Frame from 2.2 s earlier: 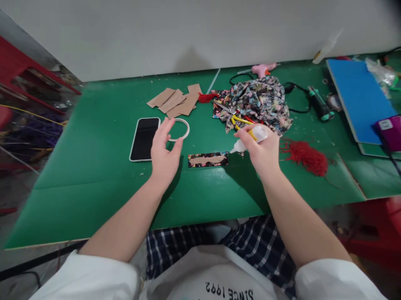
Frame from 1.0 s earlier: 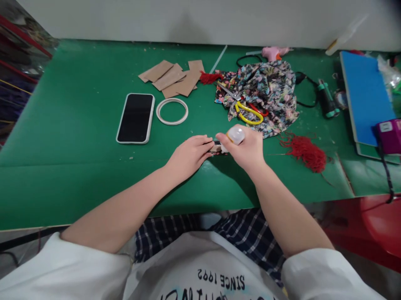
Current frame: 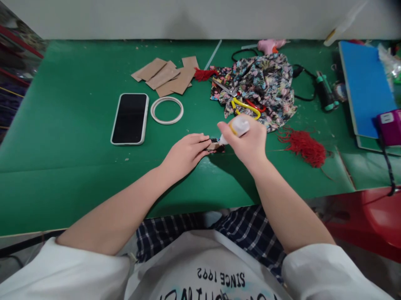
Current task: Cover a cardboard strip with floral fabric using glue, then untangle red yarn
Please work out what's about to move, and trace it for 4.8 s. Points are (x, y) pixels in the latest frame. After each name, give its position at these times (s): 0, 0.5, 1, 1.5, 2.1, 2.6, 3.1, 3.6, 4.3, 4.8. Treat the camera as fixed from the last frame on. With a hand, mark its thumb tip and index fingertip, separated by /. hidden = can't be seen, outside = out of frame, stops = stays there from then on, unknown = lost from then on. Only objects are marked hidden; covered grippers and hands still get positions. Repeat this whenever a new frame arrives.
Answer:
right hand: (217, 123)/(232, 134) (211, 129)/(229, 138) (212, 129)/(228, 138) (217, 126)/(229, 133) (216, 123)/(229, 131) stops

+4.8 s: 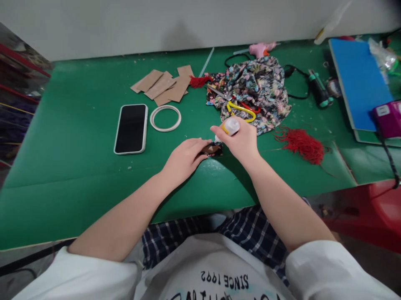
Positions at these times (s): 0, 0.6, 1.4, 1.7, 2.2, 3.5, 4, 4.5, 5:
floral fabric-covered cardboard strip: (211, 150) (211, 150) (193, 156) (197, 170) (193, 175) (191, 181) (192, 176) (197, 172) (198, 172)
white glue bottle with yellow label: (229, 128) (231, 128) (240, 118) (228, 123) (227, 125) (227, 125) (234, 112) (246, 159) (236, 164)
left hand: (207, 156)/(211, 142) (207, 156)/(211, 142) (205, 150)/(202, 136) (214, 165)/(217, 150) (210, 174)/(219, 159) (213, 179)/(221, 172) (212, 172)/(219, 165) (214, 168)/(218, 162) (214, 172)/(205, 177)
right hand: (212, 126)/(225, 132) (212, 127)/(229, 134) (229, 125)/(234, 115) (221, 133)/(226, 123) (237, 137)/(243, 122) (231, 136)/(237, 117) (232, 129)/(234, 109) (237, 161)/(239, 143) (225, 163)/(231, 150)

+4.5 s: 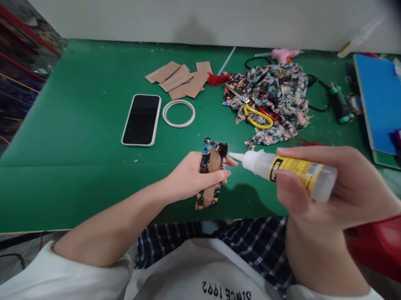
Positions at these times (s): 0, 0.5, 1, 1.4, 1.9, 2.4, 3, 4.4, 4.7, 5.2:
floral fabric-covered cardboard strip: (212, 175) (214, 175) (211, 180) (211, 181) (214, 182) (211, 183) (208, 186) (199, 193) (197, 194) (195, 195)
white glue bottle with yellow label: (288, 172) (278, 177) (342, 115) (255, 119) (239, 128) stops
left hand: (232, 174)/(234, 167) (231, 178)/(220, 181) (234, 179)/(238, 171) (234, 180)/(239, 174) (235, 185)/(242, 179) (235, 184)/(239, 178) (236, 188)/(225, 197) (230, 194)/(219, 200) stops
right hand: (272, 172)/(279, 152) (257, 172)/(270, 158) (356, 128)/(352, 96) (241, 134)/(246, 126) (232, 138)/(240, 130) (241, 164)/(231, 158) (237, 174)/(224, 158) (232, 183)/(222, 163) (231, 183)/(224, 165) (228, 186)/(221, 170)

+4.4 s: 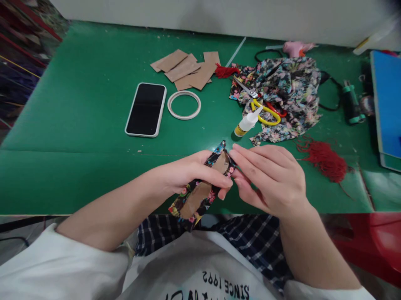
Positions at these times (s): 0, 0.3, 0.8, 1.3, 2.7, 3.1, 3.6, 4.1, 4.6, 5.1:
floral fabric-covered cardboard strip: (204, 186) (201, 186) (200, 187) (204, 181) (210, 169) (213, 168) (213, 170) stops
white glue bottle with yellow label: (247, 124) (247, 124) (247, 124) (247, 124) hidden (283, 163) (275, 162) (277, 165) (282, 165) (280, 168)
left hand: (236, 188)/(224, 194) (234, 188)/(222, 196) (235, 190)/(223, 195) (234, 185)/(225, 192) (235, 163)/(240, 154) (232, 163)/(238, 145) (232, 166)/(237, 154) (233, 168)/(232, 167) (234, 170)/(233, 166) (236, 170)/(238, 156)
right hand: (236, 178)/(228, 157) (236, 178)/(230, 159) (233, 180)/(226, 163) (246, 178)/(236, 154) unknown

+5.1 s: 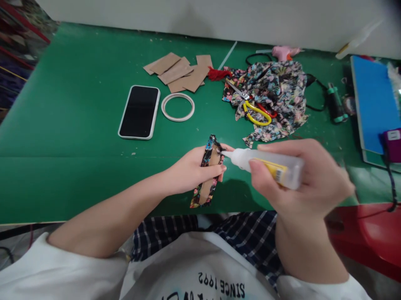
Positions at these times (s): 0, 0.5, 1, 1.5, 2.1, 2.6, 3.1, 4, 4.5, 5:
floral fabric-covered cardboard strip: (207, 172) (207, 172) (208, 172) (207, 170) (208, 179) (208, 179) (207, 181) (200, 186) (203, 182) (201, 179)
white glue bottle with yellow label: (267, 165) (274, 166) (273, 166) (244, 143) (233, 134) stops
left hand: (229, 169)/(232, 156) (229, 168)/(234, 152) (229, 168)/(234, 153) (228, 166)/(235, 149) (234, 178)/(242, 166) (232, 180)/(238, 177) (229, 187)/(226, 191) (230, 187)/(222, 196) (230, 181)/(221, 189) (227, 177)/(220, 186)

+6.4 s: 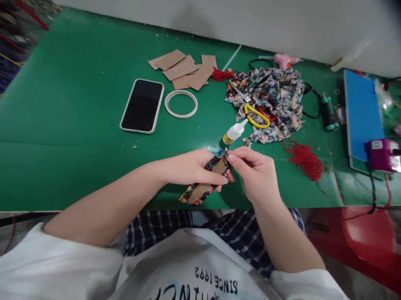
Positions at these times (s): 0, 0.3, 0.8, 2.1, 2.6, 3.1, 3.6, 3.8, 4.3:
floral fabric-covered cardboard strip: (206, 179) (207, 178) (203, 203) (211, 214) (205, 212) (202, 205) (205, 193) (206, 193) (208, 188)
left hand: (228, 182)/(227, 187) (221, 193)/(220, 189) (203, 224)/(206, 228) unknown
right hand: (228, 158)/(225, 157) (236, 168)/(231, 152) (229, 211)/(218, 199) (237, 231)/(234, 203) (215, 225)/(214, 199) (214, 222)/(201, 182) (224, 202)/(220, 182) (224, 205)/(223, 183) (222, 204)/(224, 179)

